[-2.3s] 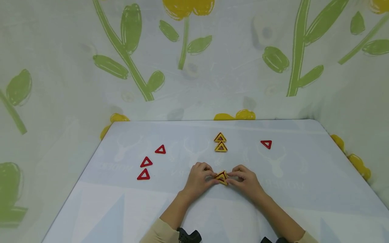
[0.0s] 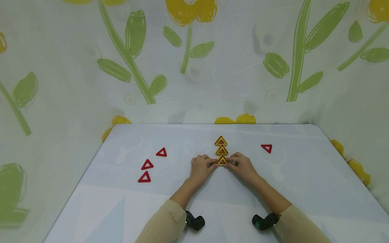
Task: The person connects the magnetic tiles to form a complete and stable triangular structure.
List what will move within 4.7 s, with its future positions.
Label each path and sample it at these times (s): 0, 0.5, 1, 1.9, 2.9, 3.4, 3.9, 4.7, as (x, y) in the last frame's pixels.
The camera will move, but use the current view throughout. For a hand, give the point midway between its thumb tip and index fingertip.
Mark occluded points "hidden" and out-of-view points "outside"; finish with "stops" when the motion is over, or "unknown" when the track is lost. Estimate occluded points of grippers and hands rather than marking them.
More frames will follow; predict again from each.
red triangular magnetic tile: (162, 153) (162, 153) (162, 153) (162, 154) (166, 155) (171, 157) (174, 160) (181, 167)
red triangular magnetic tile: (267, 148) (267, 148) (267, 148) (267, 148) (265, 149) (263, 153) (259, 159) (255, 168)
left hand: (217, 164) (212, 163) (195, 161) (158, 151) (166, 155) (171, 158) (174, 160) (182, 168)
right hand: (224, 163) (230, 162) (249, 156) (270, 147) (265, 149) (263, 153) (259, 159) (255, 168)

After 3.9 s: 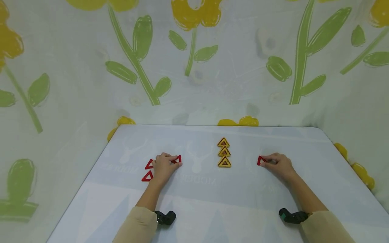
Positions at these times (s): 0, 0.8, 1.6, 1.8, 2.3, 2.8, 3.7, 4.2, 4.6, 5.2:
red triangular magnetic tile: (177, 160) (184, 167) (194, 173) (196, 175) (200, 178) (205, 181) (214, 184) (219, 185) stops
red triangular magnetic tile: (261, 161) (257, 169) (252, 178) (251, 179) (248, 182) (243, 183) (236, 185) (232, 186) stops
left hand: (178, 160) (185, 168) (195, 175) (197, 177) (201, 181) (205, 182) (215, 186) (220, 187) stops
right hand: (261, 161) (257, 170) (252, 178) (251, 180) (248, 183) (243, 185) (235, 187) (231, 187) stops

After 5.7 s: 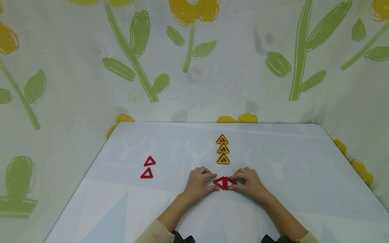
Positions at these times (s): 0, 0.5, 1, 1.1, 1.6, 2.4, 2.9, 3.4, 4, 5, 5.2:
red triangular magnetic tile: (147, 174) (147, 174) (147, 174) (147, 174) (147, 174) (147, 174) (150, 174) (155, 174) (163, 174) (178, 172) (176, 171)
left hand: (217, 183) (201, 178) (182, 177) (177, 177) (154, 175) (146, 175) (149, 175) (154, 175) (163, 175) (177, 173) (176, 173)

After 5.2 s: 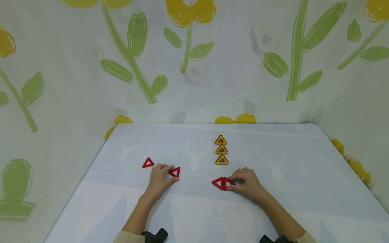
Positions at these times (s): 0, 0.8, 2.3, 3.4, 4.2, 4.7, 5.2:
red triangular magnetic tile: (175, 172) (177, 171) (194, 171) (210, 174) (214, 175) stops
left hand: (175, 174) (174, 173) (192, 173) (207, 175) (211, 175) (211, 175) (208, 174)

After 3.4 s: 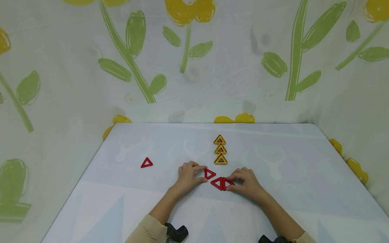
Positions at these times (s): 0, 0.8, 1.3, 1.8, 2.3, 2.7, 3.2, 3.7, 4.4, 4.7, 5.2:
red triangular magnetic tile: (147, 163) (147, 163) (147, 163) (147, 163) (147, 163) (147, 163) (147, 163) (147, 163) (148, 164) (150, 165) (154, 167)
left hand: (206, 175) (210, 175) (210, 175) (207, 174) (195, 172) (181, 168) (160, 166) (144, 162) (147, 163) (149, 165) (153, 167)

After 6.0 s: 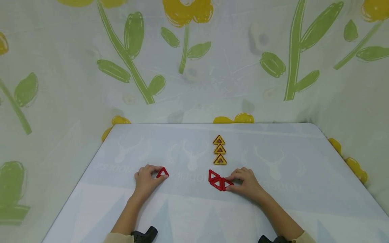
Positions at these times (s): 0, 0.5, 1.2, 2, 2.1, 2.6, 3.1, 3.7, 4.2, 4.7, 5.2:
red triangular magnetic tile: (163, 173) (168, 176) (175, 179) (185, 183) (185, 183) (190, 186) (197, 188) (205, 191) (210, 191) (212, 190) (214, 192)
left hand: (162, 173) (167, 176) (175, 180) (185, 184) (186, 184) (192, 186) (198, 189) (207, 192) (211, 191) stops

